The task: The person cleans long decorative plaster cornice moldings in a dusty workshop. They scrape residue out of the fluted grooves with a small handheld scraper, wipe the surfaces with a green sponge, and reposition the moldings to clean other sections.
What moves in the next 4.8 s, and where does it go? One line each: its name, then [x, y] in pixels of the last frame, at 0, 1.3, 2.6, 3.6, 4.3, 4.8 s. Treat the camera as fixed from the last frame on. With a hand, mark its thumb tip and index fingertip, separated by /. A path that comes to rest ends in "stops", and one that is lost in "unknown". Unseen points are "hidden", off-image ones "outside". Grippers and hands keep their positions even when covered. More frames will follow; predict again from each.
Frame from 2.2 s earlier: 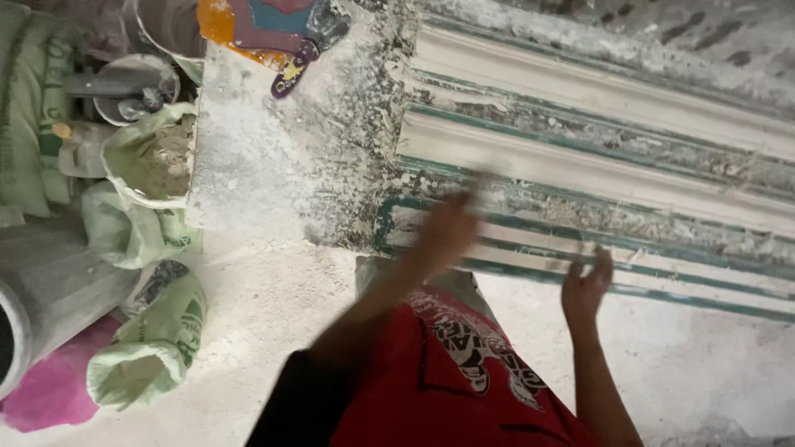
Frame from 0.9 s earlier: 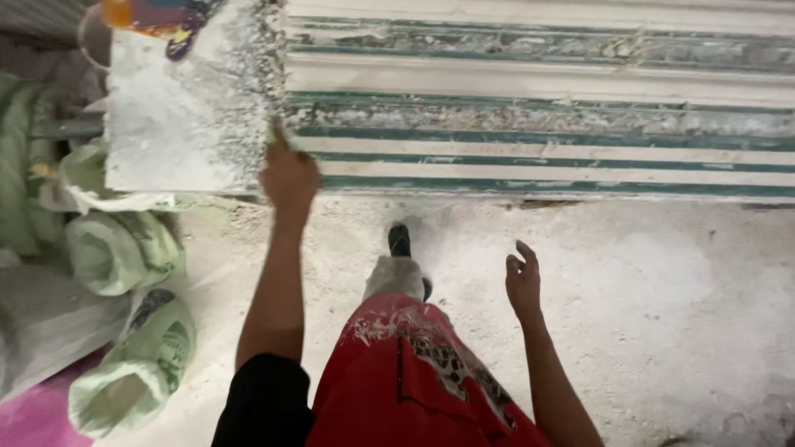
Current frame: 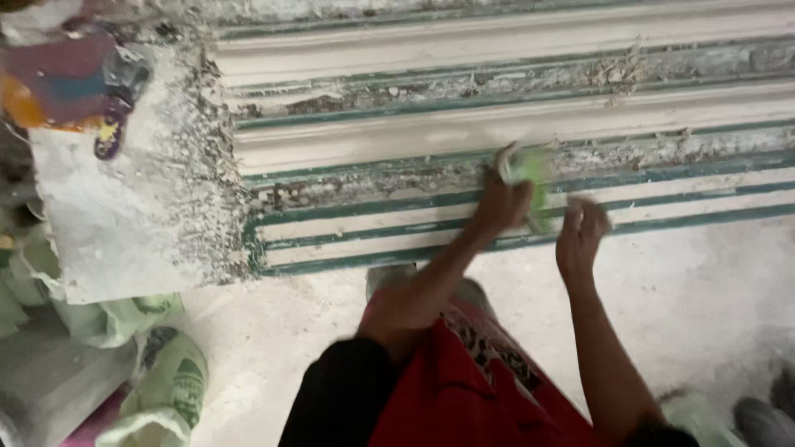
green-bristled hand brush: [528, 184] [620, 169] [337, 181] [335, 111] [498, 48] [358, 13]
left hand: [512, 186]/[510, 153] [614, 156]/[590, 128] [325, 189]/[307, 171] [384, 91]/[366, 79] outside/[504, 8] [384, 20]/[373, 19]
right hand: [572, 214]/[575, 203] [670, 188]/[681, 155] [668, 219]/[649, 231] [523, 114]/[528, 86] [576, 81]/[601, 53] [640, 80]/[655, 64]

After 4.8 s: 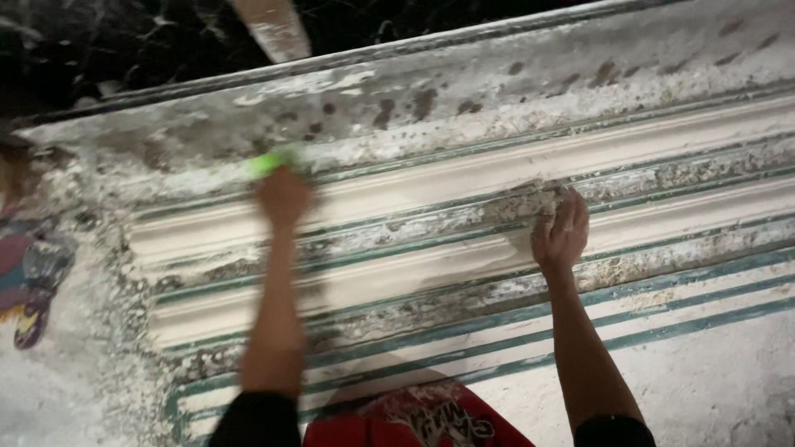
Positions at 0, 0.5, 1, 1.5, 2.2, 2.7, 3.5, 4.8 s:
green-bristled hand brush: [276, 168] [368, 123] [564, 137] [372, 206] [472, 214] [378, 196] hidden [371, 212]
left hand: [302, 170]/[292, 169] [352, 148]/[350, 131] [549, 135]/[546, 113] [399, 246]/[386, 211] [500, 219]/[514, 193] [387, 203]/[390, 171] [435, 119]/[429, 134] [408, 194]/[391, 192]
right hand: [549, 207]/[564, 188] [550, 210]/[560, 192] [553, 210]/[565, 193] [544, 203]/[561, 186] [562, 295]/[587, 278] [638, 266]/[660, 246] [675, 166]/[700, 133] [677, 161]/[703, 128]

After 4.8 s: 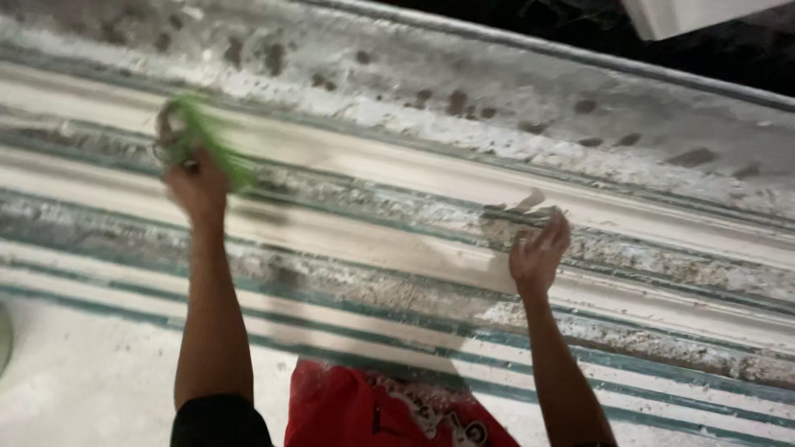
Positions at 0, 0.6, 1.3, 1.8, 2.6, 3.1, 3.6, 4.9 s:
green-bristled hand brush: [201, 143] [208, 163] [80, 263] [434, 325] [433, 280] [651, 411] [558, 333] [551, 275]
left hand: [249, 144]/[239, 138] [233, 183]/[206, 147] [166, 252]/[126, 226] [417, 327]/[426, 283] [419, 293]/[395, 252] [632, 382]/[630, 342] [569, 313]/[561, 280] [548, 282]/[548, 248]
right hand: [522, 225]/[554, 203] [543, 288]/[565, 271] [469, 336]/[498, 314] [546, 374]/[575, 367] [652, 389]/[670, 375] [670, 397]/[621, 379] [695, 393]/[704, 375] [648, 338]/[674, 323]

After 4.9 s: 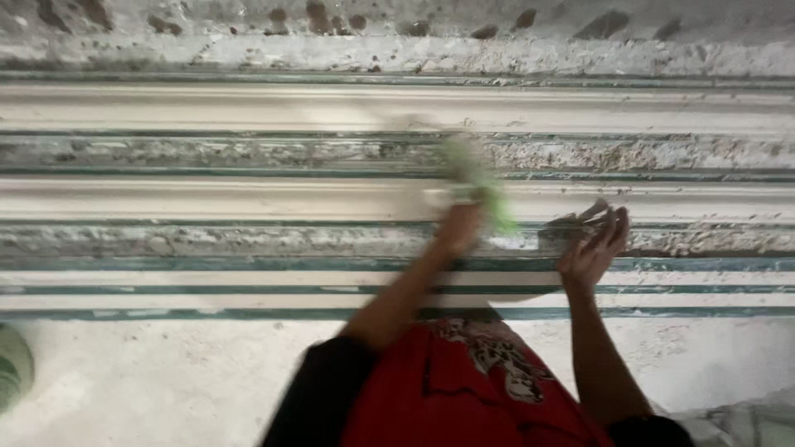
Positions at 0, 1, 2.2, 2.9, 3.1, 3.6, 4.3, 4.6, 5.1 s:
green-bristled hand brush: [475, 186] [328, 66] [642, 32] [582, 42] [504, 120] [418, 140] [435, 211] [683, 209] [607, 219]
left hand: [472, 194]/[467, 159] [358, 83]/[331, 58] [632, 32]/outside [582, 58]/[550, 20] [518, 116]/[481, 93] [445, 145]/[414, 118] [476, 214]/[458, 183] [668, 213]/[667, 168] [601, 257]/[636, 229]
right hand: [581, 230]/[607, 210] [619, 158]/[641, 131] [767, 170]/[788, 147] [749, 159]/[780, 138] [741, 161]/[771, 137] [783, 179]/outside [708, 230]/[703, 234] [682, 236]/[696, 219] [667, 319]/[677, 312]

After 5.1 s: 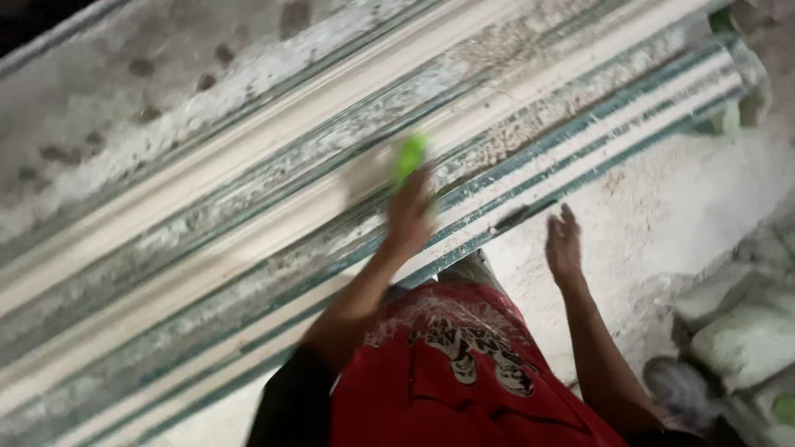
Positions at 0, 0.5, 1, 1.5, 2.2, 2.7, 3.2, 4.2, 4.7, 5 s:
green-bristled hand brush: [411, 168] [381, 296] [455, 262] [520, 215] [587, 165] [657, 134] [756, 63] [534, 99] [389, 177] [546, 94]
left hand: [436, 200]/[432, 163] [382, 279]/[383, 275] [483, 256]/[463, 243] [530, 207]/[522, 197] [624, 142]/[613, 135] [687, 113]/[671, 117] [726, 66]/[743, 45] [539, 137]/[563, 95] [396, 202]/[397, 171] [560, 137]/[571, 94]
right hand: [553, 213]/[564, 200] [531, 246]/[519, 237] [555, 252]/[534, 240] [573, 238]/[560, 230] [644, 176]/[622, 168] [625, 189]/[610, 193] [630, 169]/[619, 176] [592, 133]/[604, 111] [655, 125]/[674, 102] [700, 69]/[734, 47]

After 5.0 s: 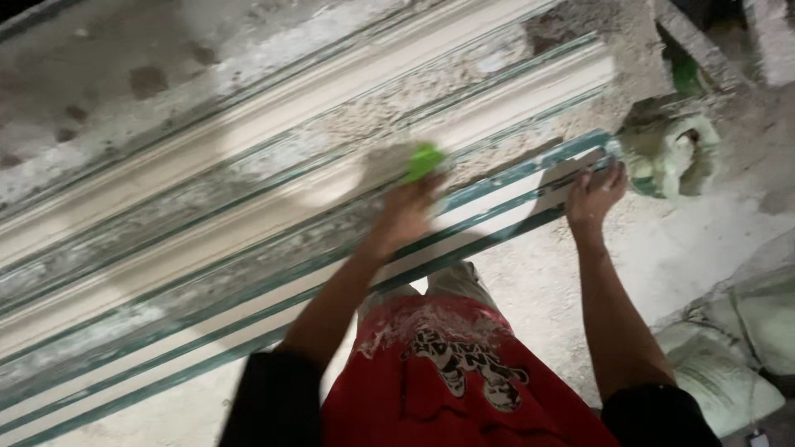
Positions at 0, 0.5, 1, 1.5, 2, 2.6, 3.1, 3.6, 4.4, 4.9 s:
green-bristled hand brush: [425, 168] [458, 211] [696, 108] [220, 266] [440, 125] [453, 117] [209, 170] [396, 67] [380, 41] [355, 45]
left hand: [439, 211]/[447, 172] [449, 209]/[457, 190] [664, 112]/[696, 97] [251, 251]/[233, 240] [427, 136]/[427, 125] [433, 78]/[392, 52] [230, 199]/[220, 151] [384, 106]/[390, 48] [375, 20]/[373, 11] [379, 13]/[365, 16]
right hand: [587, 160]/[623, 141] [608, 195]/[620, 181] [621, 191]/[614, 182] [515, 153]/[522, 123] [552, 117]/[571, 85] [471, 146]/[477, 119] [459, 164]/[482, 142] [470, 169]/[489, 147] [465, 149]/[488, 122] [473, 140]/[497, 112]

